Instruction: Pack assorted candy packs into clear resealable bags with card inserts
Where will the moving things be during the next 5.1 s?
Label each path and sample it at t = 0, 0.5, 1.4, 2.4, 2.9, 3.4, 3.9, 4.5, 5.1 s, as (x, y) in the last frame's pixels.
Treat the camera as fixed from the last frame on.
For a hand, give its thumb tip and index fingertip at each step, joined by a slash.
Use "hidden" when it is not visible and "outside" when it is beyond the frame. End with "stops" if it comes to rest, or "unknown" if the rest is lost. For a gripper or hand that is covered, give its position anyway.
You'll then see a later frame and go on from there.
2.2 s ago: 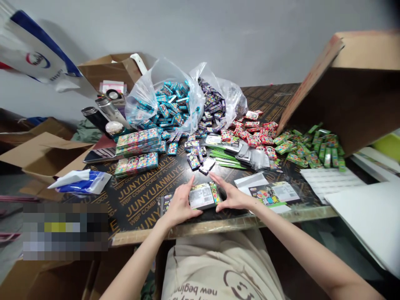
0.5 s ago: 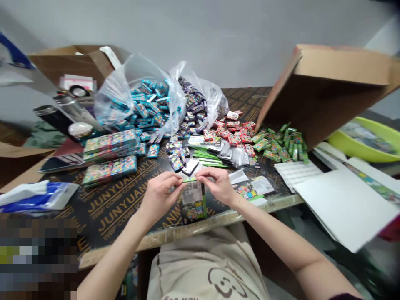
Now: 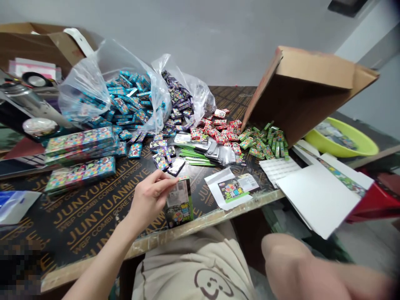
clear candy bag with card insert: (179, 202) (179, 207) (184, 210) (144, 236) (152, 227) (147, 214) (143, 216) (153, 215) (135, 229)
left hand: (174, 186)/(181, 182) (173, 189)/(180, 184) (172, 189)/(180, 183) (167, 192)/(173, 190) (173, 188)/(173, 182) (141, 201)/(139, 191) (161, 208)/(163, 196) (161, 188)/(154, 181) (158, 191)/(159, 193)

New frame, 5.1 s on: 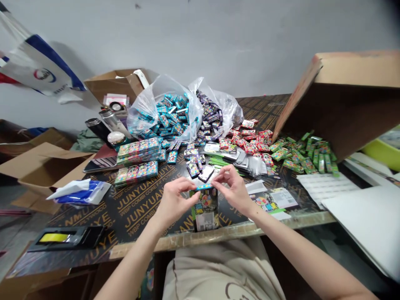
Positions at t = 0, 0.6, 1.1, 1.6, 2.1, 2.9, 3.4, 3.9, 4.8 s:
clear candy bag with card insert: (205, 208) (206, 209) (200, 213) (199, 209) (134, 174) (139, 170) stops
white sticker sheet: (258, 193) (258, 193) (258, 193) (258, 193) (258, 193) (252, 197) (241, 186) (237, 205) (237, 220)
left hand: (199, 191)/(199, 192) (200, 193)/(208, 189) (198, 192)/(198, 195) (206, 197)/(201, 188) (145, 178)/(150, 167) (233, 191)/(232, 189) (227, 198)/(221, 184) (223, 198)/(220, 194) (224, 205)/(221, 205)
right hand: (214, 183)/(220, 176) (221, 171)/(223, 167) (197, 186)/(205, 188) (200, 184)/(202, 177) (233, 188)/(230, 183) (258, 177)/(260, 170) (254, 211)/(250, 193) (252, 197)/(249, 198) (239, 205)/(239, 205)

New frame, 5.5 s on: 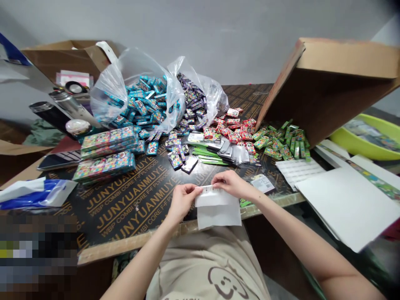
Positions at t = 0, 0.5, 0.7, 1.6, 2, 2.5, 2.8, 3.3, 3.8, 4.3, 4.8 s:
white sticker sheet: (217, 207) (217, 207) (218, 209) (213, 201) (212, 203) (208, 185) (232, 186) stops
printed card insert: (256, 187) (256, 187) (256, 187) (256, 187) (256, 187) (260, 190) (251, 188) (247, 188) stops
left hand: (204, 190)/(204, 195) (204, 189)/(204, 194) (206, 193)/(205, 194) (197, 189)/(195, 191) (195, 190)/(193, 192) (195, 177)/(191, 179) (220, 178)/(217, 180) (218, 179)/(218, 179) (224, 207)/(230, 197) (225, 207)/(228, 198) (220, 206)/(224, 200)
right hand: (213, 188)/(212, 189) (208, 188)/(209, 189) (208, 188)/(208, 190) (222, 181)/(222, 182) (222, 180)/(220, 176) (253, 178)/(258, 175) (246, 175)/(248, 169) (243, 177)/(248, 164) (331, 172)/(359, 176) (295, 165)/(306, 159) (208, 149)/(209, 137)

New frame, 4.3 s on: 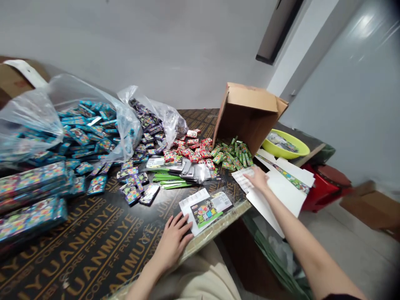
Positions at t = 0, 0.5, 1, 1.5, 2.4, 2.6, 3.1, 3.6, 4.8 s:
clear candy bag with card insert: hidden (164, 165) (173, 169) (114, 299) (125, 286) (119, 282) (122, 249) (136, 236) (140, 248)
left hand: (191, 235)/(195, 223) (185, 236)/(189, 227) (136, 229)/(143, 226) (103, 238)/(151, 234) (137, 257)/(146, 235) (121, 249)/(134, 238) (115, 238)/(119, 248) (133, 235)/(136, 221) (130, 245)/(135, 240)
right hand: (244, 174)/(250, 168) (169, 175)/(169, 162) (183, 174)/(185, 176) (163, 247)/(146, 252) (141, 254)/(133, 213) (139, 230)/(140, 203) (134, 257)/(129, 245) (148, 209)/(141, 207) (150, 226)/(145, 226)

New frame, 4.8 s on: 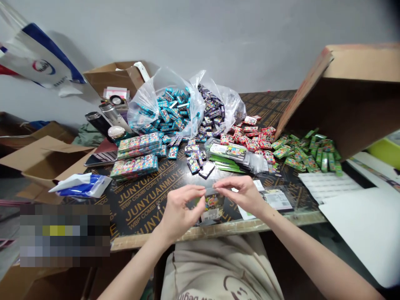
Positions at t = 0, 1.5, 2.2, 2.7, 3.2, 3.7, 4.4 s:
clear candy bag with card insert: (211, 204) (148, 213) (158, 209) (163, 207) (162, 204) (149, 209) (165, 205)
blue candy pack: hidden (170, 194) (192, 196) (192, 200) hidden hidden hidden
purple candy pack: hidden hidden hidden hidden hidden (176, 184) (196, 190)
left hand: (205, 199)/(209, 197) (170, 186)/(161, 177) (168, 220)/(171, 188) (173, 219)/(172, 183) (176, 213)/(171, 181) (173, 187)/(178, 186) (180, 213)/(175, 182)
right hand: (219, 191)/(215, 190) (184, 215)/(183, 196) (193, 212)/(190, 185) (196, 214)/(190, 187) (191, 187)/(185, 171) (180, 197)/(183, 159) (199, 204)/(195, 178)

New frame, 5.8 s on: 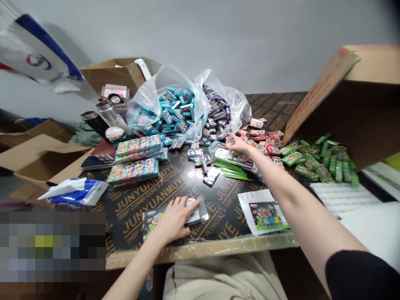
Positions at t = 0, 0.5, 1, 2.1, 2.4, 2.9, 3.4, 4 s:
clear candy bag with card insert: (175, 217) (176, 215) (184, 215) (165, 217) (165, 217) (164, 216) (187, 213) (217, 219)
red candy pack: (230, 142) (211, 195) (215, 215) hidden hidden hidden hidden hidden
green candy pack: hidden hidden hidden (240, 186) (215, 216) (211, 203) (208, 202) hidden
left hand: (185, 227)/(200, 200) (193, 224)/(194, 188) (197, 230)/(190, 188) (216, 203)/(210, 188) (220, 211)/(217, 203) (186, 220)/(177, 191) (197, 221)/(185, 185) (203, 191)/(207, 190)
right hand: (229, 148)/(228, 133) (214, 211)/(210, 184) (218, 230)/(211, 200) (248, 198)/(246, 172) (219, 227)/(206, 199) (213, 217)/(211, 188) (212, 217)/(216, 179) (223, 182)/(225, 171)

